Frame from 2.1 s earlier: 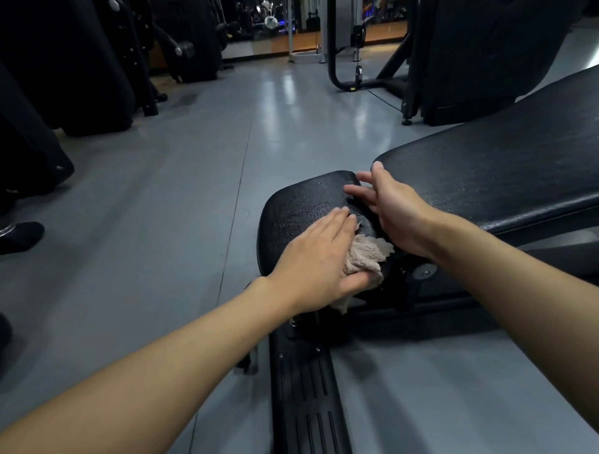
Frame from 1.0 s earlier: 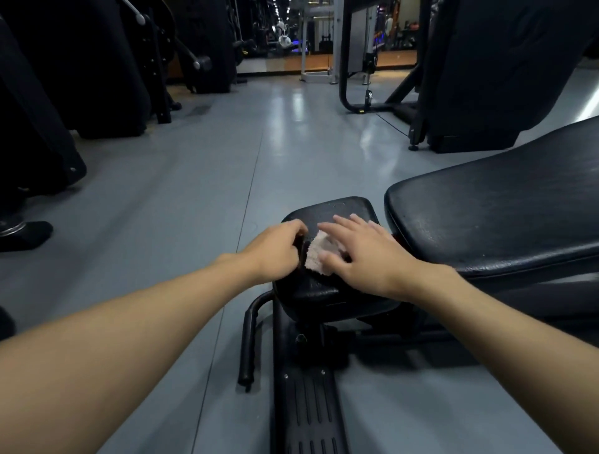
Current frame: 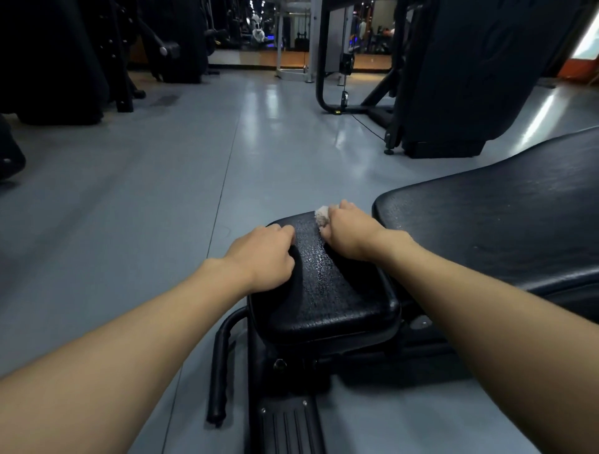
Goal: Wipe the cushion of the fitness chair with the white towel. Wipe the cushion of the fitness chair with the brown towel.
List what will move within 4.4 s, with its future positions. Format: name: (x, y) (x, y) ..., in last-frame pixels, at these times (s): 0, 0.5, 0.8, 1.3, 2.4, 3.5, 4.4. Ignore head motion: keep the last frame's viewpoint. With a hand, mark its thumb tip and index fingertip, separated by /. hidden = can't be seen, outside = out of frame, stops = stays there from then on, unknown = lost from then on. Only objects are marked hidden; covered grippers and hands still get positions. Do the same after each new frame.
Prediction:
white towel: (324, 215) (420, 237) (498, 221) (523, 211) hidden hidden outside
left hand: (285, 250)/(288, 242) (359, 241)/(368, 232) (436, 241)/(432, 228) (433, 222)/(436, 215) unknown
right hand: (323, 226)/(334, 221) (419, 246)/(416, 226) (500, 229)/(495, 216) (526, 210)/(525, 218) unknown

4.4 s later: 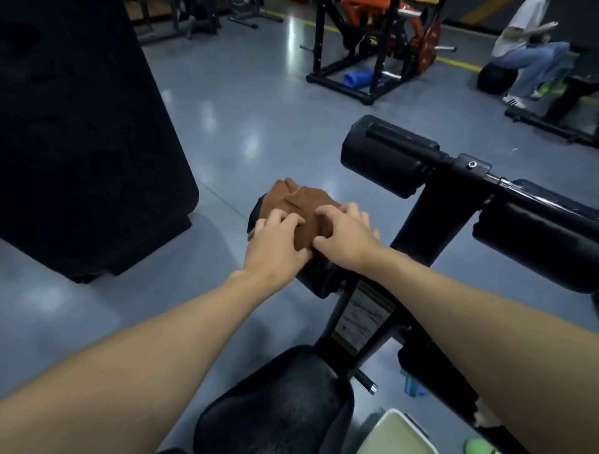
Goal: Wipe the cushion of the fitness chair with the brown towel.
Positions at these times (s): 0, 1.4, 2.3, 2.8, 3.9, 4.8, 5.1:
brown towel: (299, 210) (288, 395) (313, 393) (307, 379) (302, 425) (267, 406) outside
left hand: (310, 251)/(302, 223) outside/(245, 414) outside/(262, 431) outside/(259, 437) outside outside outside
right hand: (319, 240)/(314, 210) (265, 428)/(275, 384) (281, 427)/(284, 386) (279, 415)/(278, 382) outside/(270, 423) (238, 449)/(242, 419) outside

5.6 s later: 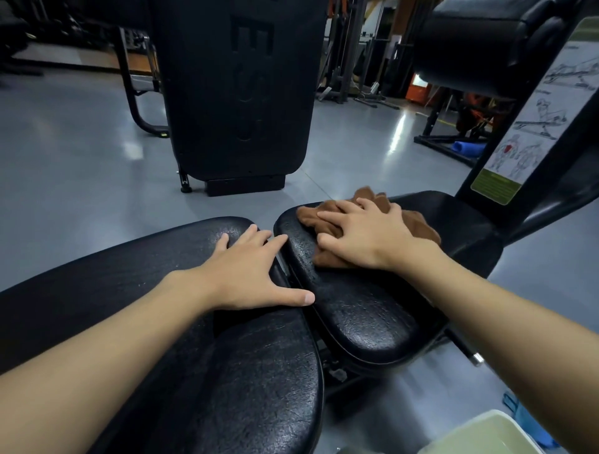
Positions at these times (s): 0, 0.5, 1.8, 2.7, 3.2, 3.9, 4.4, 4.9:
brown towel: (360, 227) (359, 246) (367, 292) (448, 246) (440, 243) (362, 259) (426, 204) (352, 227)
left hand: (313, 298)/(287, 234) (306, 296)/(286, 240) (269, 260)/(283, 230) (328, 311)/(307, 242) (311, 291)/(284, 235) (315, 292)/(289, 240) (313, 291)/(287, 237) (313, 289)/(283, 242)
right hand: (317, 234)/(315, 215) (320, 256)/(311, 231) (323, 331)/(312, 289) (414, 249)/(400, 227) (415, 246)/(395, 222) (324, 270)/(316, 238) (399, 204)/(397, 191) (318, 228)/(311, 213)

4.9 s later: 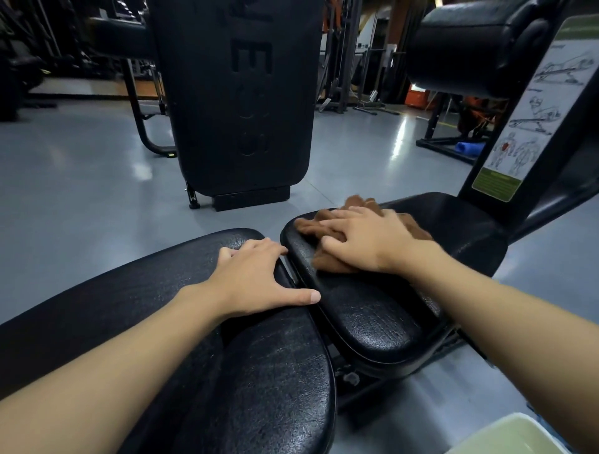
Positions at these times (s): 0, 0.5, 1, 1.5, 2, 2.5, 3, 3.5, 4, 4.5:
brown towel: (356, 232) (358, 213) (399, 221) (426, 297) (429, 308) (436, 297) (479, 239) (421, 309) (454, 271) (476, 225)
left hand: (321, 294)/(289, 250) (321, 296)/(294, 243) (324, 294)/(294, 246) (338, 266)/(355, 252) (372, 290)/(377, 260) (398, 306)/(393, 250) (397, 308)/(399, 249) (394, 307)/(397, 250) (412, 296)/(401, 237) (421, 297)/(410, 236)
right hand: (322, 235)/(314, 221) (316, 212)/(314, 210) (364, 217)/(358, 213) (388, 297)/(405, 269) (408, 308)/(425, 277) (419, 298)/(451, 274) (478, 225)/(503, 210) (395, 318)/(446, 281) (437, 266)/(470, 242) (461, 214)/(448, 196)

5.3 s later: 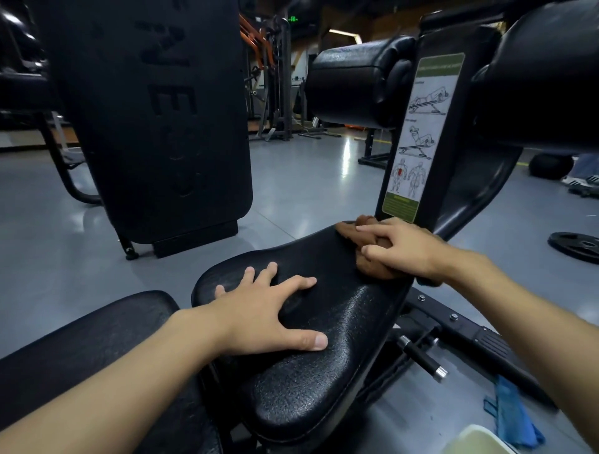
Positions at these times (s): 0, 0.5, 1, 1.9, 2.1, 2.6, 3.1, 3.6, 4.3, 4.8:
brown towel: (376, 248) (367, 244) (363, 238) (353, 233) (352, 230) (328, 230) (299, 240) (301, 240) (342, 227) (311, 233)
left hand: (327, 345)/(316, 277) (327, 344)/(318, 277) (326, 342)/(318, 276) (321, 342)/(316, 276) (323, 340)/(317, 275) (263, 336)/(261, 279) (262, 336)/(256, 276) (297, 220)/(292, 201) (358, 222)/(364, 211) (313, 238)/(321, 220)
right hand: (361, 249)/(350, 227) (338, 243)/(333, 222) (335, 235)/(338, 230) (329, 225)/(333, 217) (336, 228)/(342, 218) (305, 231)/(309, 231) (255, 256)/(260, 247) (307, 226)/(301, 207) (351, 231)/(357, 197) (349, 233)/(354, 203)

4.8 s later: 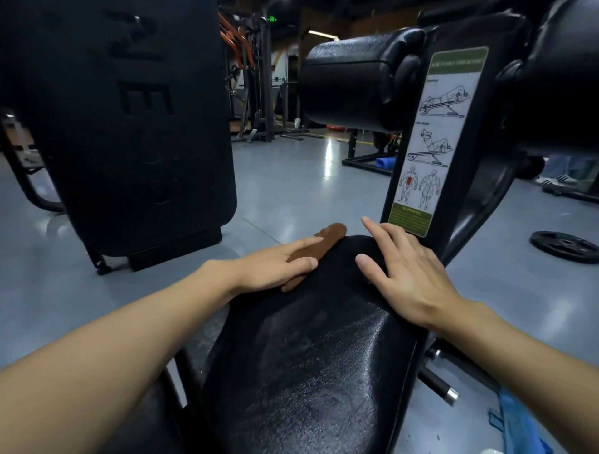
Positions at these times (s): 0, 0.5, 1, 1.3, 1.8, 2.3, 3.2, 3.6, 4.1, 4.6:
brown towel: (314, 251) (227, 288) (331, 246) (314, 250) (191, 309) (209, 303) (212, 365) (216, 349) (223, 405) (225, 365)
left hand: (316, 257)/(323, 235) (236, 303)/(245, 266) (350, 237)/(361, 227) (324, 255)/(324, 236) (220, 324)/(199, 285) (237, 297)/(223, 276) (275, 372)/(242, 331) (266, 344)/(246, 311) (275, 415)/(254, 362) (260, 352)/(248, 313)
right hand: (363, 254)/(364, 216) (321, 274)/(327, 240) (329, 261)/(343, 213) (332, 261)/(342, 218) (312, 272)/(321, 245) (253, 312)/(255, 266) (263, 312)/(254, 275) (282, 312)/(275, 279) (283, 308)/(275, 276) (287, 307)/(276, 273)

